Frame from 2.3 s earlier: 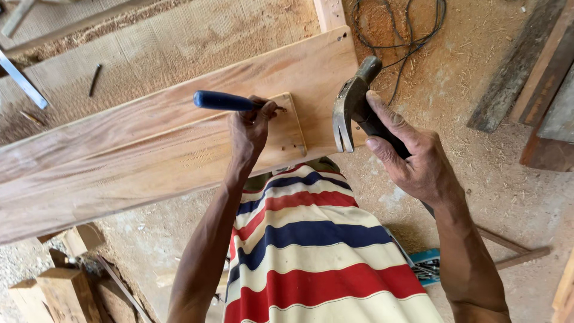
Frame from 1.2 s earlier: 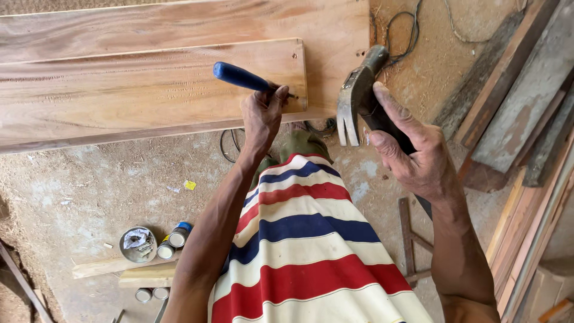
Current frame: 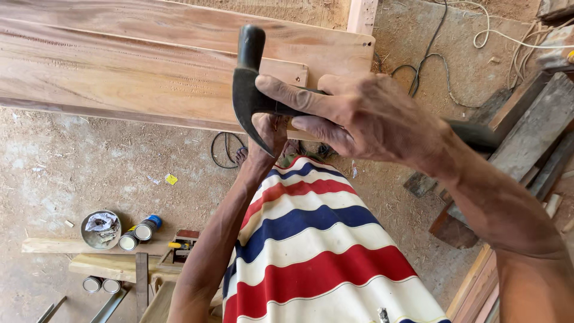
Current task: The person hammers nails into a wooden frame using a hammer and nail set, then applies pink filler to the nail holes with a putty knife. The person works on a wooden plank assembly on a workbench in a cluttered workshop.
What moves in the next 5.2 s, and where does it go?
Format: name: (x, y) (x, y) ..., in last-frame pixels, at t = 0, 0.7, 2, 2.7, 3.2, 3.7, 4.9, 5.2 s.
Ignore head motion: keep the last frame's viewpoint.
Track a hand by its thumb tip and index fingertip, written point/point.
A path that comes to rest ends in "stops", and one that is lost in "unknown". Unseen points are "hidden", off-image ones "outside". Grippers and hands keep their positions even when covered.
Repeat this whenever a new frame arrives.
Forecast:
black-handled claw hammer: (323, 101) (361, 124) (373, 165) (351, 208) (353, 236) (357, 218) (395, 184) (377, 170)
blue-handled chisel: hidden (253, 115) (254, 137) (262, 150) (280, 153) (242, 127) (295, 138) (303, 135)
left hand: (286, 113)/(290, 109) (281, 120)/(281, 116) (281, 128)/(278, 123) (284, 133)/(284, 127) (290, 142)/(295, 128) (277, 124)/(279, 120) (291, 135)/(293, 127) (288, 134)/(292, 122)
right hand: (283, 124)/(249, 78) (354, 136)/(350, 92) (362, 176)/(358, 152) (337, 222)/(325, 191) (333, 255)/(321, 249) (345, 235)/(330, 221) (368, 200)/(400, 178) (362, 186)/(381, 157)

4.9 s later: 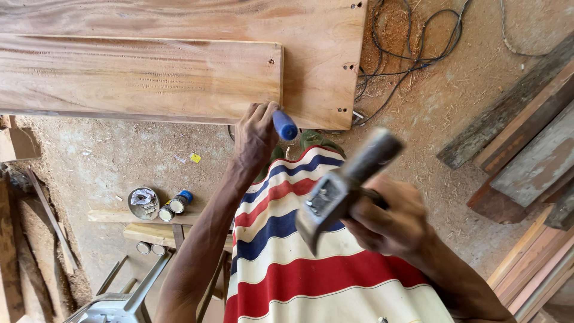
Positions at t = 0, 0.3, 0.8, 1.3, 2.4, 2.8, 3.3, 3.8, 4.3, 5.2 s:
black-handled claw hammer: (354, 193) (351, 167) (377, 145) (376, 136) (344, 113) (342, 113) (289, 88) (286, 68) (302, 62) (240, 134)
blue-handled chisel: (282, 121) (293, 116) (242, 92) (256, 76) (222, 66) (241, 79) (243, 81) (245, 71) (229, 82) hidden
left hand: (278, 118)/(279, 109) (276, 117)/(279, 102) (269, 99)/(267, 98) (273, 96)/(266, 97) (262, 86)/(263, 87) (267, 96)/(264, 101) (262, 103)/(266, 99) (262, 90)/(262, 93) (259, 111)/(259, 116) (261, 126)/(258, 125)
right hand: (332, 206)/(346, 194) (340, 182)/(348, 154) (371, 162)/(389, 124) (364, 152)/(383, 107) (347, 134)/(343, 86) (338, 135)/(341, 79) (297, 108)/(278, 57) (264, 74)/(220, 33) (299, 81)/(276, 33) (233, 168)/(177, 148)

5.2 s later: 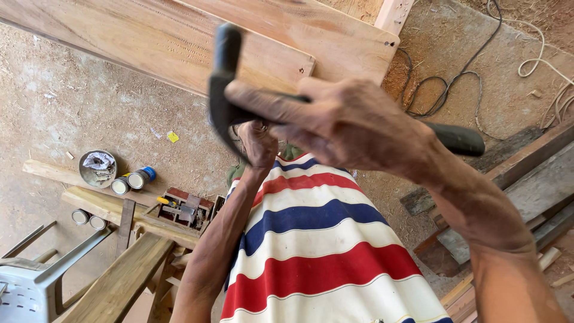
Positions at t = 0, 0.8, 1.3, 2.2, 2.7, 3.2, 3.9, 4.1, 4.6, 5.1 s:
black-handled claw hammer: (300, 103) (382, 90) (323, 78) (220, 35) (227, 65) (222, 73) (211, 76) (218, 84) (222, 91) (221, 93)
blue-handled chisel: hidden (290, 118) (198, 115) outside outside outside outside outside outside outside
left hand: (278, 117)/(275, 115) (297, 140)/(299, 121) (225, 128)/(228, 126) (41, 96)/(52, 100) outside outside outside outside outside outside
right hand: (277, 135)/(239, 97) (379, 104)/(379, 53) (318, 97)/(331, 73) (214, 47)/(227, 23) (221, 71)/(233, 47) (215, 77)/(233, 50) (204, 74)/(226, 53) (211, 84)/(235, 62) (214, 94)/(234, 72) (195, 83)/(210, 67)

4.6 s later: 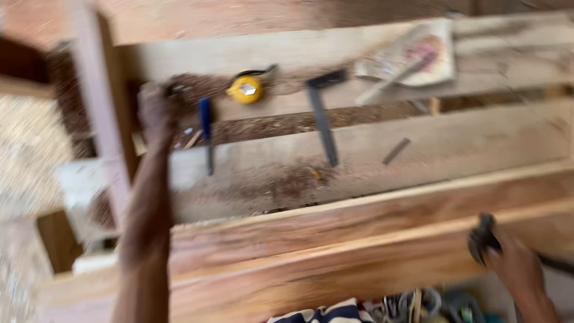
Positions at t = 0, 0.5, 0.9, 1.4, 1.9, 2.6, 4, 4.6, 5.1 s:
black-handled claw hammer: (498, 246) (515, 252) (499, 266) outside outside outside outside outside outside
left hand: (178, 87)/(173, 77) (226, 99)/(229, 92) (387, 168)/(389, 168) (565, 208)/(562, 208) outside (570, 213)/outside (569, 237)/outside (556, 240)/outside (566, 244)/outside
right hand: (486, 249)/(493, 226) (469, 248)/(482, 234) (453, 254)/(464, 242) outside outside outside outside outside outside

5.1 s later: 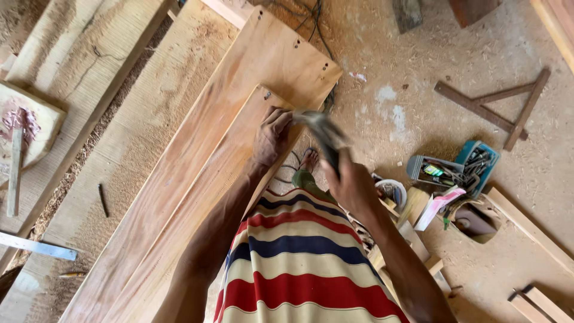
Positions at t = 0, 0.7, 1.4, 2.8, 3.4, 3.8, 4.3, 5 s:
black-handled claw hammer: (332, 157) (335, 163) (245, 194) (246, 200) stops
long steel nail: (292, 118) (291, 123) (289, 129) stops
flat wooden putty stick: (15, 166) (15, 166) (15, 166) (143, 132) (438, 27) (522, 66) outside outside
left hand: (294, 123)/(296, 115) (274, 131)/(275, 120) (35, 182)/(2, 175) (155, 148)/(130, 141) (423, 78)/(423, 95) (432, 63)/(415, 64) outside outside
right hand: (328, 163)/(337, 157) (331, 172)/(337, 159) (247, 202)/(245, 184) (282, 142)/(280, 128) (431, 61)/(402, 70) (524, 70)/(511, 72) outside outside

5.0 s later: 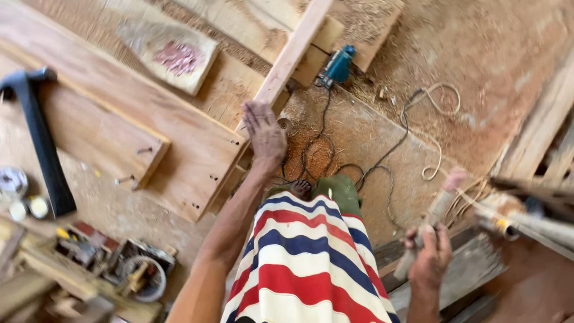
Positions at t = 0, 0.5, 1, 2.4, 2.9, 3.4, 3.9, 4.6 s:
flat wooden putty stick: (432, 220) (324, 88) (230, 51) (282, 91) (292, 99) (289, 123) (282, 122) (276, 136)
left hand: (293, 129)/(274, 101) (301, 138)/(293, 126) (200, 108)/(186, 90) (202, 109)/(195, 89) (182, 99)/(167, 85) (183, 104)/(178, 93) (184, 109)/(182, 97) (181, 101)/(178, 91)
right hand: (426, 229)/(422, 219) (345, 100)/(339, 84) (229, 54)/(221, 57) (298, 92)/(281, 81) (299, 107)/(290, 93) (299, 132)/(288, 118) (287, 132)/(280, 121) (284, 146)/(272, 133)

